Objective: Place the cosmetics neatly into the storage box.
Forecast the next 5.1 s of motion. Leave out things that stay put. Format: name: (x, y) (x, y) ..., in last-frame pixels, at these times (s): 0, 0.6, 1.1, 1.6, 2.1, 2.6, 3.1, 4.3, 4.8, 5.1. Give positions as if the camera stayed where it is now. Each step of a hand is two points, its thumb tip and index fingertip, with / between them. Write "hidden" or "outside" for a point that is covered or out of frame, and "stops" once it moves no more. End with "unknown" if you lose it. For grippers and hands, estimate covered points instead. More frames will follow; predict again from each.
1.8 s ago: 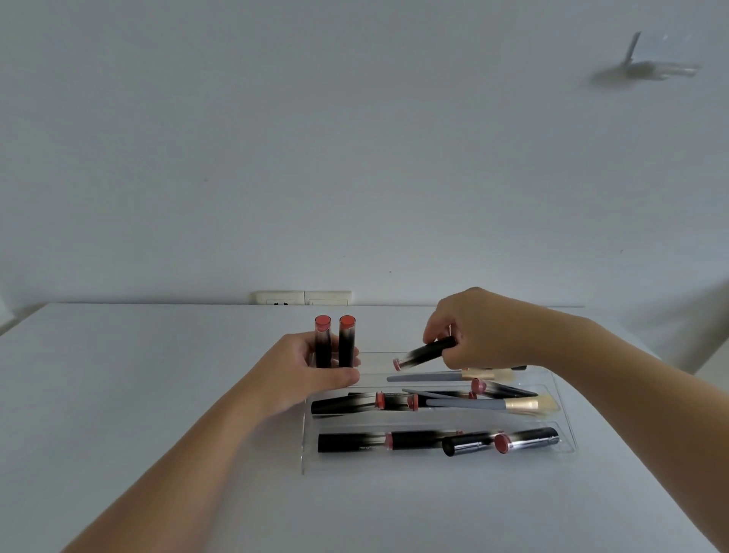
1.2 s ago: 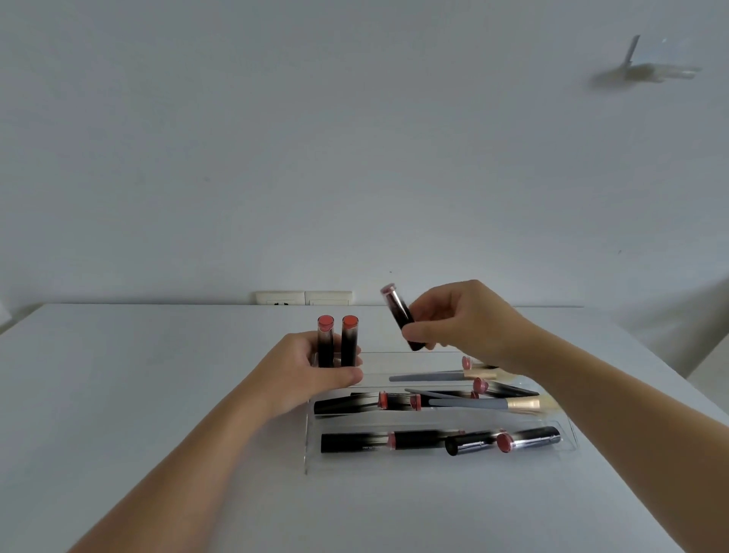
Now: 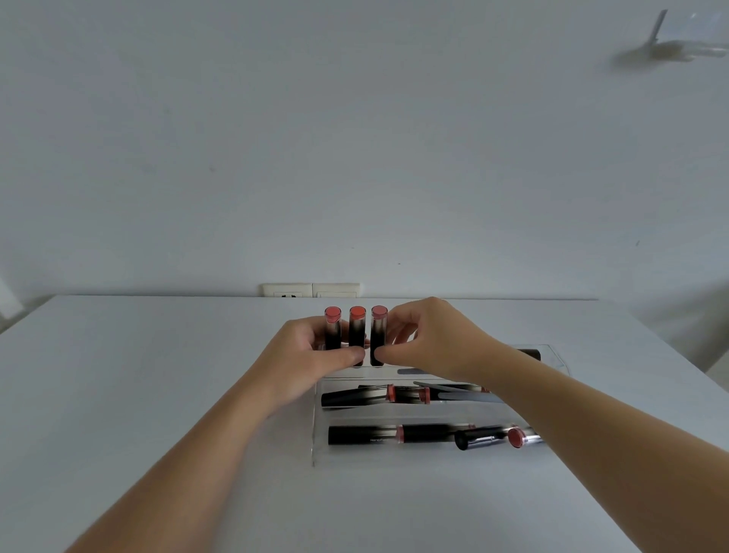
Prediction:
black lipstick with coral cap: (521, 355) (521, 355) (521, 355) (521, 355) (521, 355) (521, 355) (534, 359) (407, 338) (403, 337) (400, 338)
left hand: (362, 352)/(361, 342) (360, 352)/(359, 341) (358, 352)/(358, 343) (359, 355)/(358, 343) (360, 355)/(359, 339) (362, 363)/(359, 350) stops
right hand: (376, 353)/(374, 348) (367, 353)/(369, 345) (370, 355)/(366, 345) (370, 356)/(366, 345) (376, 351)/(376, 337) (480, 348)/(472, 345) (487, 356)/(477, 355) (399, 330)/(389, 297) (397, 350)/(391, 321) (395, 350)/(388, 321)

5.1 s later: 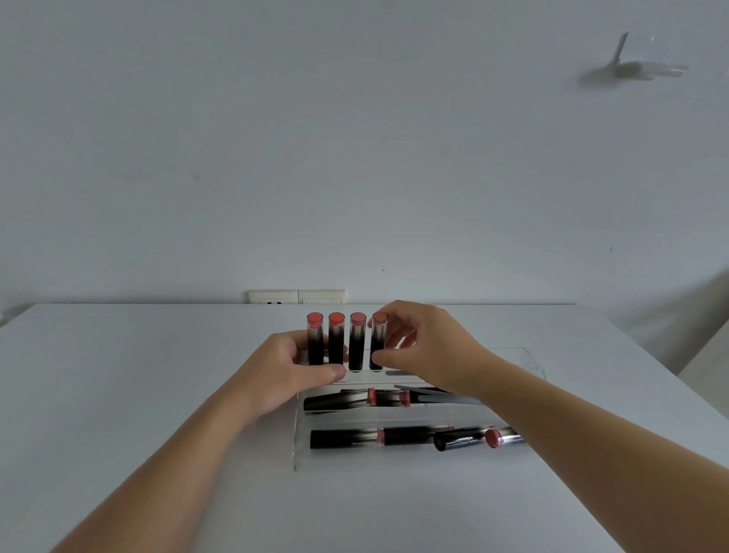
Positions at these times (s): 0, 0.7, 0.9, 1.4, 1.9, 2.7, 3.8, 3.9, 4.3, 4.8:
slim gray-handled makeup brush: (401, 373) (401, 373) (401, 373) (401, 373) (450, 373) (462, 372) (464, 360) (464, 360) (463, 359) hidden
left hand: (343, 371)/(343, 352) (343, 370)/(346, 351) (343, 370)/(345, 351) (343, 371)/(343, 351) (344, 371)/(346, 353) (341, 366)/(343, 344) (328, 379)/(329, 350) (329, 378)/(329, 350) (329, 377)/(330, 344) (332, 408)/(328, 381)
right hand: (376, 355)/(370, 327) (375, 356)/(369, 326) (375, 357)/(369, 326) (416, 334)/(413, 316) (462, 357)/(447, 362) (467, 357)/(455, 362) (485, 344)/(474, 373) (487, 344)/(475, 372) (489, 343)/(482, 361) (402, 387)/(402, 384)

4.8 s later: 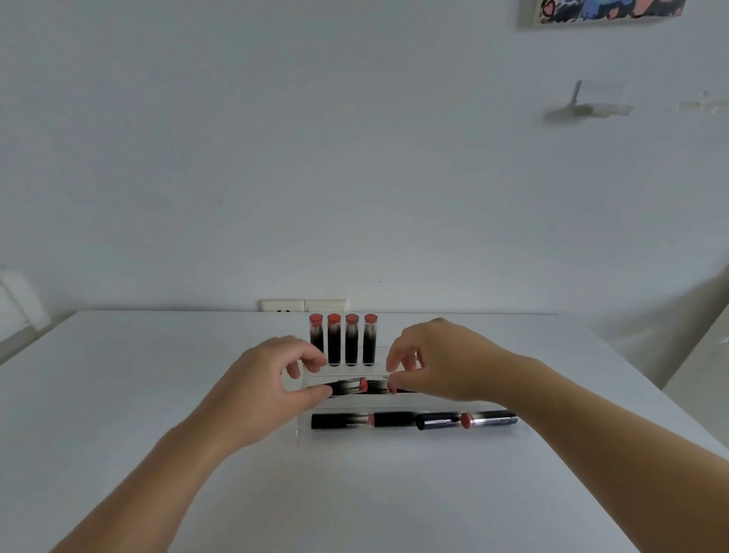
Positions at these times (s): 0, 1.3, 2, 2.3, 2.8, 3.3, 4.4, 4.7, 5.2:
black lipstick with red cap: (342, 388) (328, 364) (315, 369) stops
black lipstick with coral cap: (376, 387) (370, 375) (345, 376) (343, 375) (336, 371) stops
left hand: (328, 391)/(326, 369) (334, 374)/(339, 357) (317, 371)/(314, 352) (317, 379)/(313, 359) stops
right hand: (387, 375)/(389, 374) (382, 373)/(381, 370) (345, 376)/(341, 366) (335, 381)/(335, 372) (331, 378)/(331, 372) (338, 377)/(336, 374) (334, 380)/(335, 369) (333, 379)/(333, 367) (328, 379)/(332, 368)

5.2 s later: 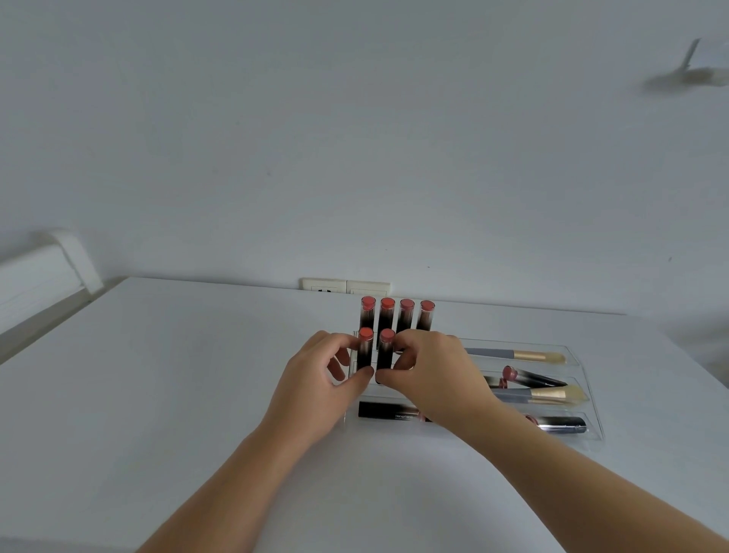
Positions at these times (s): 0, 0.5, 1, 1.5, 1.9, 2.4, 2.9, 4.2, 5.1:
wide gray-handled makeup brush: (522, 396) (522, 396) (522, 396) (522, 396) (522, 396) (522, 396) (522, 396) (504, 397) (506, 387)
left hand: (368, 369)/(363, 348) (367, 367)/(365, 349) (368, 369)/(363, 348) (370, 367)/(357, 340) (383, 376)/(358, 322) (378, 377)/(356, 327) (380, 379)/(359, 330) (387, 383)/(362, 330) (389, 384)/(362, 331)
right hand: (377, 367)/(381, 355) (383, 366)/(385, 356) (382, 367)/(384, 358) (391, 367)/(396, 346) (504, 365)/(512, 353) (496, 373)/(521, 361) (497, 368)/(504, 367) (476, 375)/(492, 388) (473, 395)/(483, 386)

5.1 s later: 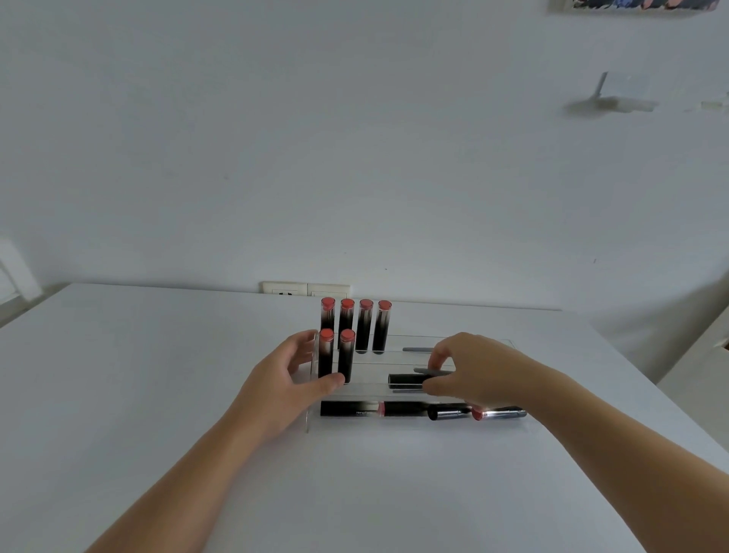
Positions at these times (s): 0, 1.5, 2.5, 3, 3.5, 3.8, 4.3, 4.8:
black lipstick with dark red cap: (417, 381) (429, 380) (415, 344) (370, 356) stops
wide gray-handled makeup brush: (444, 373) hidden (476, 389) stops
left hand: (345, 380)/(321, 331) (420, 402)/(409, 356) (415, 395)/(408, 346) (339, 378)/(314, 312) (348, 390)/(339, 328) stops
right hand: (424, 386)/(433, 377) (450, 393)/(466, 395) (415, 334)/(420, 325) (369, 349)/(372, 342) (364, 350)/(369, 349) (363, 361)/(370, 353) (360, 364)/(370, 356) (365, 369)/(377, 345)

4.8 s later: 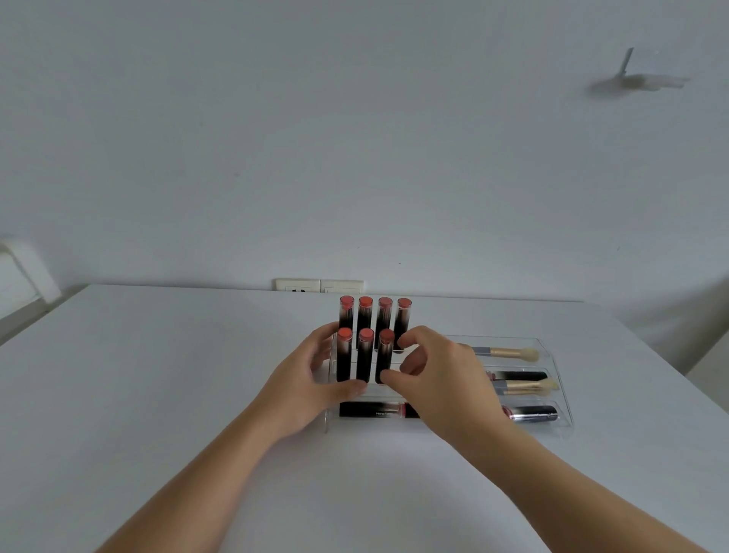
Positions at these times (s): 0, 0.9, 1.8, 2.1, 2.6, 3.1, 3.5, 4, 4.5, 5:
black lipstick with pink cap: (516, 375) hidden (536, 357) (514, 343) (415, 355) (409, 357) stops
left hand: (369, 386)/(351, 324) (370, 389)/(348, 322) (370, 388)/(350, 321) (370, 386)/(346, 320) (372, 388)/(350, 323) (368, 387)/(349, 324) (367, 387)/(351, 325) (368, 388)/(351, 323) (368, 388)/(343, 318) (344, 401)/(339, 396)
right hand: (382, 366)/(394, 342) (481, 369)/(510, 362) (525, 352)/(515, 348) (512, 341)/(500, 309) (411, 355)/(410, 323) (406, 360)/(398, 324) (402, 362)/(404, 335) (398, 363)/(399, 327) (429, 361)/(431, 341) (455, 417)/(451, 395)

